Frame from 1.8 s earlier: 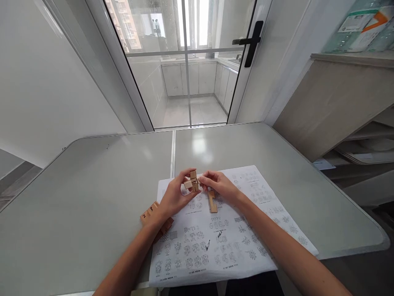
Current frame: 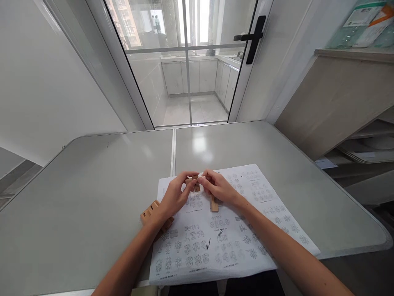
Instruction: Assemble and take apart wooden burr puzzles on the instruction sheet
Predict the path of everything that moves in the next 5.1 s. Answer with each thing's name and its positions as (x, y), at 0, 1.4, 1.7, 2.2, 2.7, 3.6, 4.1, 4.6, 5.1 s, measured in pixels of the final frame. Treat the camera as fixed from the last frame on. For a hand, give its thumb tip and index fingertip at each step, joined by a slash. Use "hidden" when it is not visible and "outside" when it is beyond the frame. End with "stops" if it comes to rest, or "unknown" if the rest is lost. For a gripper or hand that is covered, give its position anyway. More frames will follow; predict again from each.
light wooden burr puzzle: (195, 183) (198, 182) (193, 176) (190, 174) (188, 173) (188, 172) (189, 173) (189, 174) (191, 175)
light notched wooden bar: (214, 203) (214, 203) (214, 203) (213, 200) (212, 199) (213, 182) (213, 173) (216, 172) (212, 171)
left hand: (195, 180)/(198, 176) (206, 196)/(200, 174) (201, 185)/(192, 170) (199, 184)/(190, 169) (197, 180)/(187, 168) (197, 181)/(187, 167) (199, 182)/(188, 167) (200, 183)/(189, 168) (201, 186)/(192, 166)
right hand: (198, 179)/(205, 185) (202, 170)/(207, 185) (203, 171)/(208, 184) (206, 170)/(216, 184) (204, 176)/(214, 187) (205, 197)/(207, 188) (206, 179)/(208, 174) (211, 172)/(214, 175) (210, 170)/(207, 170)

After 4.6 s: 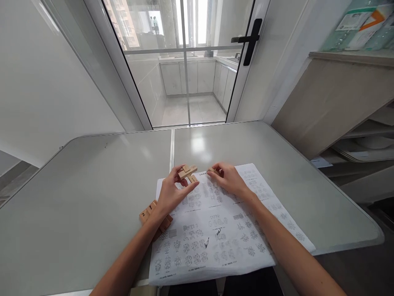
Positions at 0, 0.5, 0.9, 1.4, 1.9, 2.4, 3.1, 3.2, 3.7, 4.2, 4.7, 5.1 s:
light wooden burr puzzle: (188, 173) (190, 175) (191, 175) (197, 180) (197, 182) (198, 183) (196, 180) (195, 179) (195, 180) (198, 183) (214, 166) (231, 157)
light notched wooden bar: (214, 171) (210, 171) (204, 182) (207, 182) (206, 183) (204, 184) hidden hidden hidden hidden hidden hidden
left hand: (198, 182)/(188, 167) (200, 186)/(191, 166) (200, 186)/(190, 166) (202, 191)/(198, 171) (199, 191)/(200, 174) (200, 192)/(201, 177) (201, 192)/(196, 171) (202, 192)/(196, 171) (203, 192)/(197, 172) (200, 192)/(200, 174) (199, 188)/(195, 167) (194, 188)/(197, 178)
right hand: (210, 171)/(213, 174) (208, 169)/(205, 170) (206, 177)/(207, 190) (206, 177)/(215, 192) (204, 178)/(215, 193) (202, 182)/(214, 195) (206, 171)/(208, 180) (204, 175)/(203, 173) (203, 174)/(204, 181) (203, 175)/(207, 184) (218, 158)/(218, 164) (235, 152)/(237, 156)

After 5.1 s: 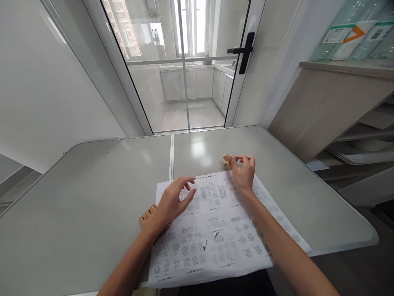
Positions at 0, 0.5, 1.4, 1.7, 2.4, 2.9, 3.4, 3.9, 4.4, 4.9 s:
light wooden burr puzzle: (228, 160) (242, 162) (241, 172) stops
flat wooden piece with closed slot: (151, 214) (156, 222) (181, 210) (200, 196) (194, 191) (193, 192) (193, 191) (190, 182) (188, 178) (188, 178)
flat notched wooden piece: (144, 220) (153, 227) (180, 214) (199, 198) (200, 185) (200, 188) (205, 190) (204, 179) (197, 176) (198, 178)
flat notched wooden piece: hidden (166, 217) (197, 207) (218, 193) (206, 190) (197, 192) stops
left hand: (193, 191)/(195, 182) (170, 222)/(157, 199) (189, 211)/(184, 190) (209, 204)/(206, 179) (201, 206)/(197, 182) (201, 207)/(198, 182) (201, 206)/(199, 180) (199, 195)/(190, 169) (195, 190)/(185, 165) (194, 191)/(185, 165)
right hand: (232, 156)/(234, 160) (247, 155)/(246, 159) (209, 176)/(207, 177) (208, 175)/(206, 175) (201, 181)/(203, 179) (199, 186)/(203, 183) (201, 188)/(202, 183) (210, 167)/(209, 170) (205, 175)/(203, 175) (205, 177)/(202, 177)

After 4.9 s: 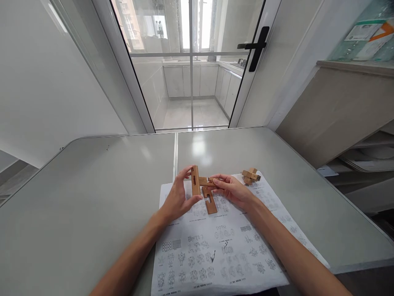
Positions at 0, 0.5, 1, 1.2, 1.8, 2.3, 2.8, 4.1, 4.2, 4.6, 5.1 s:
flat wooden piece with closed slot: (196, 182) (196, 180) (197, 180) (197, 180) (198, 180) (205, 186) (205, 187) (202, 183) (202, 183) (191, 175) (184, 175)
flat notched wooden piece: (206, 182) (206, 180) (207, 181) (207, 180) (209, 181) (205, 186) (203, 187) (206, 180) (206, 180) (197, 175) (192, 176)
left hand: (202, 197)/(192, 168) (203, 194)/(192, 170) (203, 195)/(195, 171) (203, 194)/(194, 170) (205, 195)/(195, 171) (212, 202)/(203, 174) (210, 204)/(200, 173) (200, 182)/(206, 181) (200, 182)/(206, 182) (188, 171)/(194, 180) (181, 169)/(187, 177)
right hand: (213, 181)/(209, 180) (213, 180)/(209, 179) (214, 180)/(210, 180) (213, 179)/(210, 179) (214, 180)/(210, 180) (212, 182)/(208, 182) (211, 181)/(208, 183) (212, 180)/(211, 179) (212, 180)/(211, 179) (209, 182)/(211, 178) (211, 219)/(201, 183)

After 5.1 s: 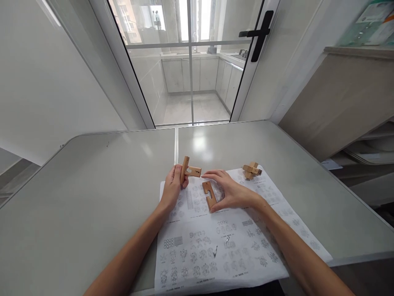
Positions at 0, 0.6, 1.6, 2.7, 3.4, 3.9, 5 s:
flat wooden piece with closed slot: (184, 170) (188, 170) (203, 178) (198, 180) (195, 182) (200, 174) (199, 176)
flat notched wooden piece: (191, 171) (193, 176) (203, 189) (200, 189) (199, 190) (203, 179) (203, 178)
flat notched wooden piece: (210, 196) (211, 181) (210, 173) (204, 177) (200, 178) (210, 169) (211, 170)
left hand: (181, 164)/(187, 172) (184, 165)/(188, 174) (198, 176)/(200, 182) (195, 174)/(193, 181) (190, 173)/(189, 173) (214, 193)/(201, 166) (211, 190)/(202, 165)
right hand: (211, 213)/(201, 178) (208, 191)/(207, 169) (211, 179)/(207, 168) (203, 186)/(201, 175) (207, 175)/(200, 176) (216, 164)/(204, 168) (215, 166)/(204, 169)

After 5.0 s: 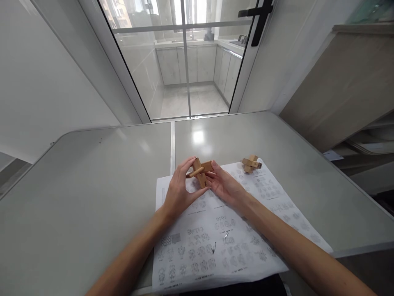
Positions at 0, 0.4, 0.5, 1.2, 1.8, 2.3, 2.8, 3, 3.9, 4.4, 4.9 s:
flat wooden piece with closed slot: (196, 172) (196, 172) (197, 171) (197, 171) (198, 171) (196, 174) (194, 177) (194, 177) (212, 166) (219, 161) (222, 161)
flat notched wooden piece: (200, 174) (200, 175) (201, 174) (200, 175) (202, 175) (202, 175) (199, 173) (200, 173) (211, 167) (218, 163) (219, 165)
flat notched wooden piece: (206, 167) (206, 167) (207, 167) (207, 166) (207, 166) (205, 170) (203, 171) (203, 171) (213, 167) (221, 163) (224, 163)
left hand: (208, 186)/(198, 160) (210, 188)/(199, 161) (209, 188)/(200, 160) (193, 176)/(198, 158) (198, 178)/(199, 158) (208, 187)/(199, 159) (208, 185)/(196, 158) (208, 185)/(197, 158) (203, 183)/(196, 158) stops
right hand: (212, 161)/(201, 165) (212, 162)/(201, 166) (213, 161)/(202, 166) (213, 161)/(203, 165) (213, 161)/(202, 165) (209, 164)/(196, 168) (208, 165)/(195, 175) (207, 166)/(196, 176) (205, 178)/(214, 160) (213, 168)/(223, 155) (216, 169)/(227, 155)

